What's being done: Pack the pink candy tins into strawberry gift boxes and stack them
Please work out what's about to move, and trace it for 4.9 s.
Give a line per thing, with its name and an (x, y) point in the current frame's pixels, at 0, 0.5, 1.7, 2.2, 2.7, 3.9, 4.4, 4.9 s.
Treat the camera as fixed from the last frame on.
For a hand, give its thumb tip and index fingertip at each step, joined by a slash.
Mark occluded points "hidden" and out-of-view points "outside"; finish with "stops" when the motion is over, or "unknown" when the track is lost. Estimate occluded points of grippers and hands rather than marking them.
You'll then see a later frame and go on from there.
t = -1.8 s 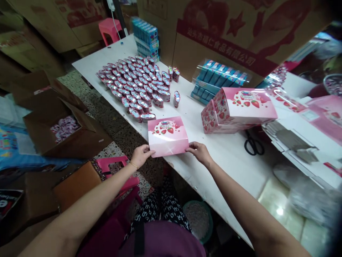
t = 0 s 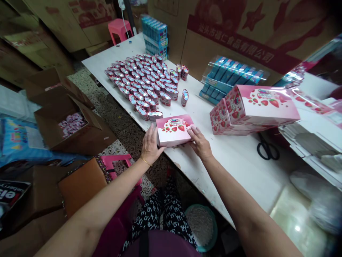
pink strawberry gift box: (175, 131) (175, 129) (177, 128) (303, 74) (308, 79) (293, 83) stops
pink strawberry gift box: (318, 118) (318, 118) (318, 118) (318, 118) outside (192, 82) (121, 161) (165, 140)
left hand: (165, 146)/(161, 131) (165, 145)/(171, 134) (163, 132)/(162, 130) (293, 71)/(273, 64) (290, 78)/(254, 76) (213, 140)/(196, 116) unknown
right hand: (190, 142)/(188, 130) (185, 142)/(180, 132) (191, 129)/(192, 123) outside (331, 140)/(332, 131) (294, 154)/(232, 125) (218, 23)/(187, 44) (256, 76)/(198, 94)

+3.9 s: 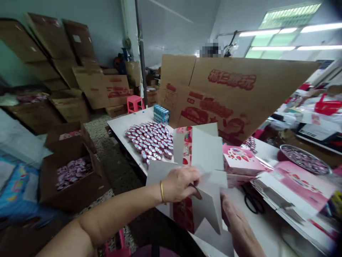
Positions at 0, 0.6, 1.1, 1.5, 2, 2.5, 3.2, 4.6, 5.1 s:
pink strawberry gift box: (195, 175) (170, 204) (187, 194) (214, 193) (199, 196) (201, 197) (195, 196) (187, 193) (189, 194)
left hand: (203, 195)/(198, 187) (175, 193)/(172, 186) (171, 160)/(166, 157) (189, 166)/(188, 163) (199, 204)/(205, 199) (204, 205)/(195, 201) (194, 218)/(199, 198) (177, 189)/(168, 179) (180, 190)/(175, 181)
right hand: (222, 199)/(210, 187) (199, 147)/(187, 142) (212, 172)/(195, 170) (223, 169)/(217, 170) (207, 182)/(205, 183) (208, 188)/(205, 178) (223, 195)/(224, 185) (204, 205)/(204, 191) (198, 211)/(191, 205)

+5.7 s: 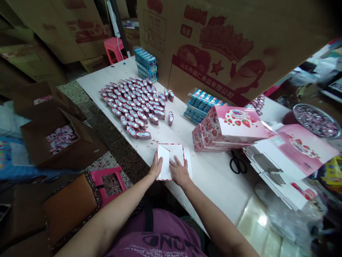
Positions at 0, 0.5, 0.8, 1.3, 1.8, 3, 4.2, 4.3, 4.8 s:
pink strawberry gift box: (172, 162) (155, 151) (155, 166) (123, 163) (104, 161) (111, 155) (128, 141) (128, 141) (129, 138)
pair of pink candy tins: hidden hidden hidden hidden (128, 126) (143, 139) (135, 140) (130, 140) (134, 127)
left hand: (161, 157)/(156, 151) (131, 173)/(129, 156) (140, 170)/(122, 156) (96, 175)/(102, 175) (75, 171)/(84, 170) (83, 160)/(89, 163) (109, 136)/(114, 140) stops
right hand: (172, 170)/(167, 164) (169, 178)/(163, 171) (162, 180)/(155, 171) (150, 142)/(149, 134) (123, 136)/(126, 123) (147, 142)/(143, 138) (144, 152)/(138, 137) (139, 150)/(129, 141) (158, 132)/(169, 123)

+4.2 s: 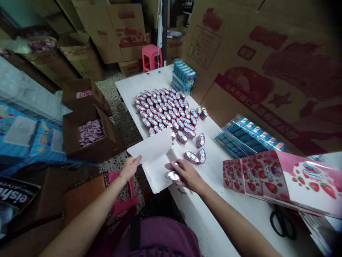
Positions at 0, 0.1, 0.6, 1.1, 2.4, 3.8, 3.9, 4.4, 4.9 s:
pink strawberry gift box: (159, 164) (159, 165) (161, 160) (159, 159) (160, 156) (164, 154) stops
pair of pink candy tins: (172, 172) (164, 167) (169, 152) stops
pair of pink candy tins: (197, 156) (197, 156) (193, 154) (174, 176) (177, 164) stops
pair of pink candy tins: (180, 136) (180, 136) (180, 136) (180, 136) (177, 137) (156, 160) (156, 159) stops
pair of pink candy tins: hidden hidden hidden hidden (189, 130) (189, 130) (189, 130) (189, 128) (191, 142)
right hand: (175, 182)/(171, 164) (167, 175)/(159, 162) (188, 155)/(202, 148) (180, 185)/(169, 169) (178, 144)/(179, 136) (159, 166)/(149, 160) (163, 161)/(156, 154) (184, 136)/(186, 127) (188, 145)/(195, 134)

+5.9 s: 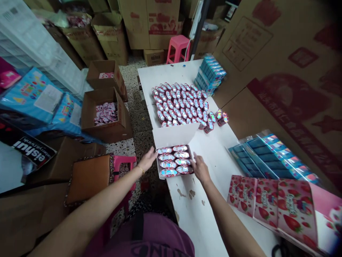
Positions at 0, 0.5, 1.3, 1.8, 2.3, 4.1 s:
pink strawberry gift box: (175, 153) (186, 161) (186, 161) (187, 160) (186, 158) (179, 174)
pair of pink candy tins: (181, 151) (194, 162) (192, 162) (195, 160) (195, 160) hidden
pair of pink candy tins: (183, 166) (188, 176) (188, 175) (192, 181) (190, 180) hidden
pair of pink candy tins: (166, 153) (178, 155) (179, 156) (180, 155) (180, 155) hidden
left hand: (160, 153)/(157, 145) (172, 154)/(172, 147) (174, 156)/(173, 147) (202, 173)/(199, 171) (198, 172)/(198, 171) unknown
right hand: (191, 161)/(191, 154) (198, 174)/(201, 164) (197, 174)/(198, 166) (197, 187)/(196, 179) (193, 190)/(193, 183) (185, 162)/(184, 153)

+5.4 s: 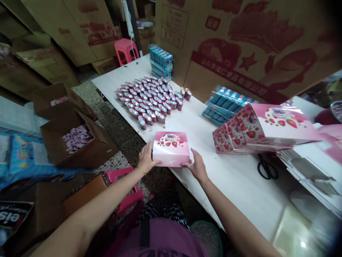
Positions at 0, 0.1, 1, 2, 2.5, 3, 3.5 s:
pink strawberry gift box: (171, 148) (171, 148) (170, 145) (169, 145) (302, 91) (326, 104) (334, 104)
flat strawberry box blank: (323, 157) (323, 157) (323, 157) (323, 157) (323, 157) (341, 148) outside
left hand: (160, 159)/(155, 144) (157, 157)/(153, 151) (156, 155)/(153, 157) (159, 145)/(157, 142) (255, 108)/(238, 96) (304, 116)/(282, 101) (301, 115)/(273, 99)
right hand: (182, 161)/(185, 150) (186, 160)/(187, 158) (187, 158)/(184, 159) (181, 153)/(188, 142) outside unknown

